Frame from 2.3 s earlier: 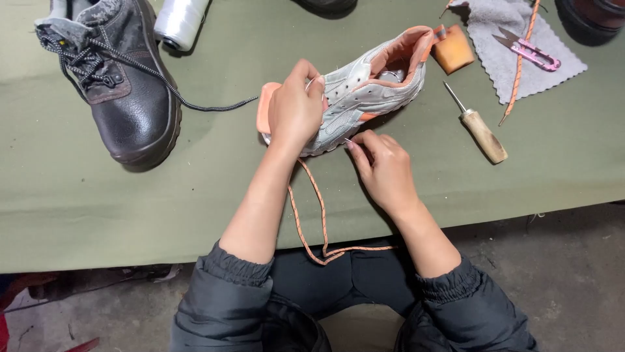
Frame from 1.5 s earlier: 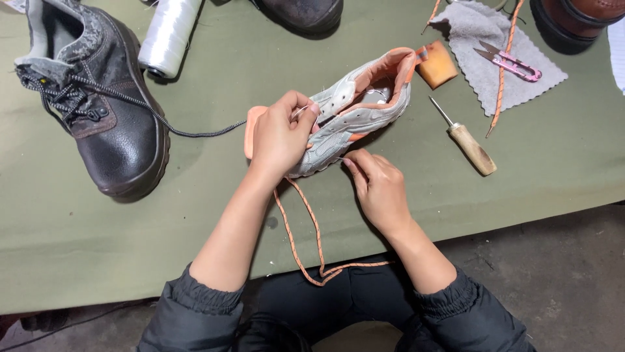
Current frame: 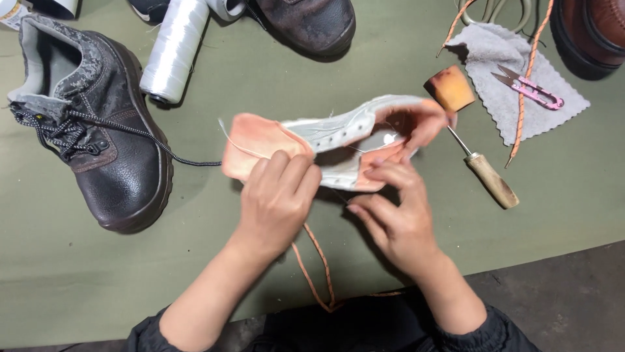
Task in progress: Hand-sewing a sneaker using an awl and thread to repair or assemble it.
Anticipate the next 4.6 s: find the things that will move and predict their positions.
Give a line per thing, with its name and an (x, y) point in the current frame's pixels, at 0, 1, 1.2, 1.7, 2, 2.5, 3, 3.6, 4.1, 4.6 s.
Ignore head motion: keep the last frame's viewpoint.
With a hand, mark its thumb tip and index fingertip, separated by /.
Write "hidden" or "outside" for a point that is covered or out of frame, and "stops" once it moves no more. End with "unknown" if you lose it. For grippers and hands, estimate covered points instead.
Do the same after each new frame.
grey and orange sneaker: (337, 145) (340, 161) (339, 155) (334, 148) (331, 130) (333, 134) (338, 135) (350, 137) (342, 135) (346, 132)
white sewing thread strand: (244, 149) (341, 219) (337, 214) (331, 203) (210, 127) (342, 187) (350, 187) (353, 187) (338, 139) (325, 107)
left hand: (309, 165)/(308, 182) (299, 189)/(297, 198) (307, 184)/(297, 194) (309, 166)/(295, 176) (304, 140)/(291, 145) (313, 131)/(309, 139) (316, 132)/(311, 142) (325, 141)/(325, 148) (328, 103)/(326, 111) (343, 197)/(320, 150)
right hand: (350, 204)/(355, 201) (338, 223)/(347, 223) (336, 220)/(344, 218) (333, 211)/(341, 212) (345, 184)/(343, 191) (360, 176)/(361, 188) (369, 168)/(367, 179) (380, 160)/(374, 169) (378, 164)/(375, 177) (378, 161)/(371, 175)

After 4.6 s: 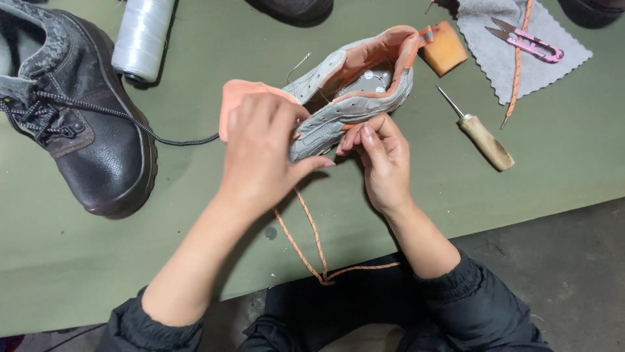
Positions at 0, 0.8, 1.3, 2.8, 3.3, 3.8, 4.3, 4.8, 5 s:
grey and orange sneaker: (330, 98) (330, 100) (327, 95) (331, 98) (331, 98) (333, 109) stops
wooden-handled awl: (481, 138) (481, 138) (481, 138) (363, 178) (356, 178) (350, 188) (348, 197) (348, 186) (345, 185)
white sewing thread strand: (301, 66) (342, 156) (349, 158) stops
left hand: (332, 168)/(304, 119) (304, 124)/(286, 115) (302, 119)/(285, 109) (318, 126)/(297, 111) (318, 127)/(290, 118) (321, 150)/(292, 148) (310, 166)/(290, 160) stops
right hand: (365, 127)/(360, 143) (384, 146)/(377, 161) (475, 135)/(484, 118) (362, 181)/(359, 166) (357, 182)/(357, 168) (350, 195)/(352, 185) (346, 208)/(338, 181) (354, 205)/(336, 175) (350, 205)/(334, 174)

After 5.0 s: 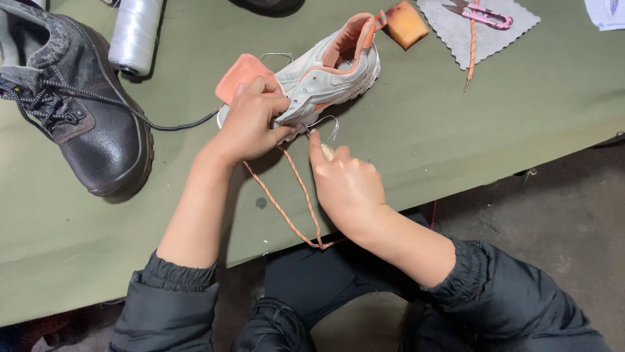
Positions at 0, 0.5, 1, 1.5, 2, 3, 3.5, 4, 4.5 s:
grey and orange sneaker: (308, 81) (308, 80) (308, 81) (308, 81) (306, 78) (307, 81) (304, 82) (310, 106) (309, 104)
wooden-handled awl: (327, 152) (321, 145) (328, 152) (331, 152) (331, 153) (330, 152) (336, 150) (340, 185) (332, 169)
white sewing thread strand: (330, 121) (330, 121) (330, 121) (330, 121) (330, 121) (330, 121) (330, 121) (265, 88) (267, 94)
left hand: (292, 135)/(276, 126) (292, 133)/(278, 128) (291, 132)/(279, 128) (291, 130)/(281, 127) (292, 129)/(279, 127) (293, 132)/(277, 128) (290, 130)/(280, 130) (279, 139)/(283, 150) (283, 138)/(286, 149)
right hand: (332, 168)/(316, 140) (323, 154)/(314, 138) (332, 156)/(314, 136) (333, 156)/(313, 134) (332, 151)/(313, 133) (331, 152)/(311, 134) (327, 154)/(314, 133) (330, 181)/(335, 178) (347, 169)/(354, 160)

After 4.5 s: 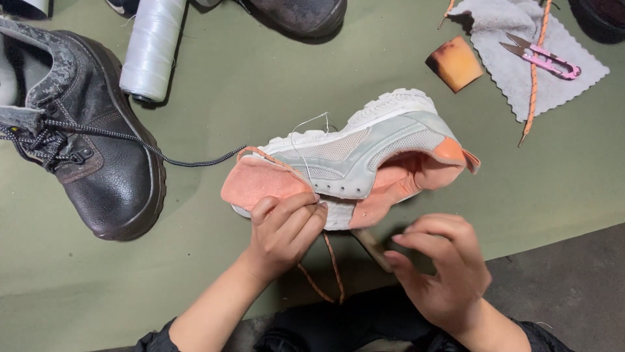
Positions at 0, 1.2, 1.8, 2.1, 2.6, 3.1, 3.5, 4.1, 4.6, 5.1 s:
grey and orange sneaker: (350, 166) (382, 209) (358, 191) (359, 192) (373, 204) (369, 199) (358, 192) (354, 193) stops
wooden-handled awl: (373, 248) (390, 268) (395, 266) hidden hidden hidden (377, 268) hidden hidden (377, 259)
white sewing thread strand: (298, 142) (334, 148) stops
left hand: (318, 204)/(319, 214) (342, 257)/(341, 252) (324, 232)/(340, 218) (328, 232)/(343, 218) (340, 246)/(347, 231) (335, 235)/(346, 214) (350, 240)/(340, 229) (331, 228)/(337, 240) (328, 243)/(341, 233) (326, 238)/(331, 227)
right hand: (392, 253)/(400, 241) (369, 268)/(391, 257) (380, 281)/(405, 246) (341, 272)/(376, 213) (372, 256)/(377, 248) (380, 241)/(362, 242) (382, 279)/(383, 255) (380, 270)/(372, 253) (379, 271)/(371, 256) (379, 263)/(376, 253)

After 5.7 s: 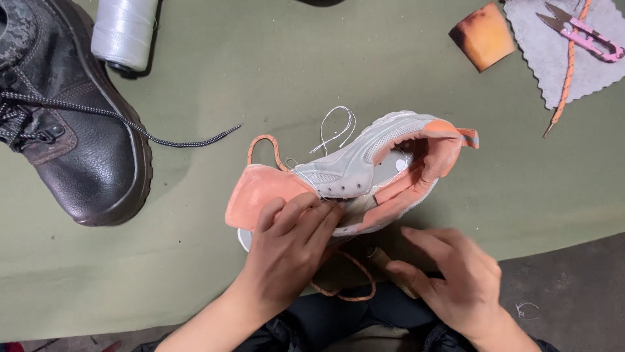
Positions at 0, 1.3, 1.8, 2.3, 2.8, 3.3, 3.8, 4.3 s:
grey and orange sneaker: (352, 183) (381, 186) (380, 187) (379, 188) (373, 191) (362, 189) (339, 187) (343, 142)
white sewing thread strand: (336, 129) (339, 137) (338, 140) (339, 138) (338, 134) (337, 134) (290, 151) (282, 159)
left hand: (328, 220)/(338, 205) (338, 222)/(331, 229) (331, 213)/(331, 231) (338, 207)/(338, 229) (349, 208)/(343, 226) (340, 230)/(335, 232) (317, 258)/(317, 245) (315, 210)/(314, 199)
right hand: (393, 263)/(409, 232) (380, 265)/(367, 258) (375, 261)/(369, 259) (377, 266)/(369, 258) (377, 262)/(375, 268) (374, 275)/(376, 260) (380, 264)/(370, 259) (359, 241)/(360, 222)

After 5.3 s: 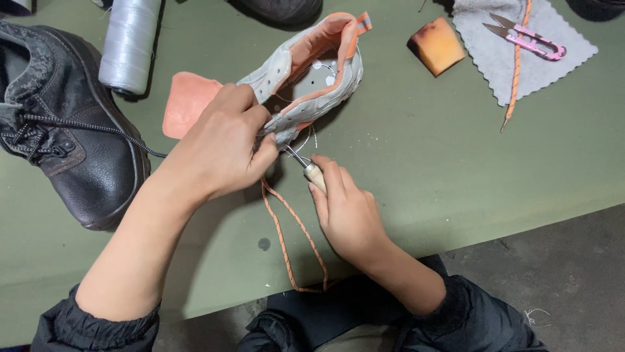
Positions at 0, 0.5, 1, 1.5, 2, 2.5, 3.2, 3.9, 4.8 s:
wooden-handled awl: (313, 175) (314, 176) (310, 176) (311, 174) (318, 172) (361, 187) (334, 173) (330, 171) hidden
white sewing thread strand: (309, 139) (307, 139) (307, 141) (304, 147) (303, 153) (310, 157) (302, 142) stops
left hand: (269, 138)/(254, 141) (283, 140)/(256, 132) (281, 135)/(252, 129) (288, 138)/(259, 127) (290, 137)/(262, 124) (290, 126)/(256, 119) (284, 122)/(253, 128) (286, 122)/(260, 129) (288, 132)/(261, 137)
right hand: (315, 187)/(317, 162) (316, 181)/(308, 161) (308, 186)/(314, 171) (313, 187)/(320, 165) (321, 176)/(311, 166) (357, 192)/(350, 163) (331, 178)/(323, 153) (326, 175)/(320, 150) (326, 170)/(310, 152)

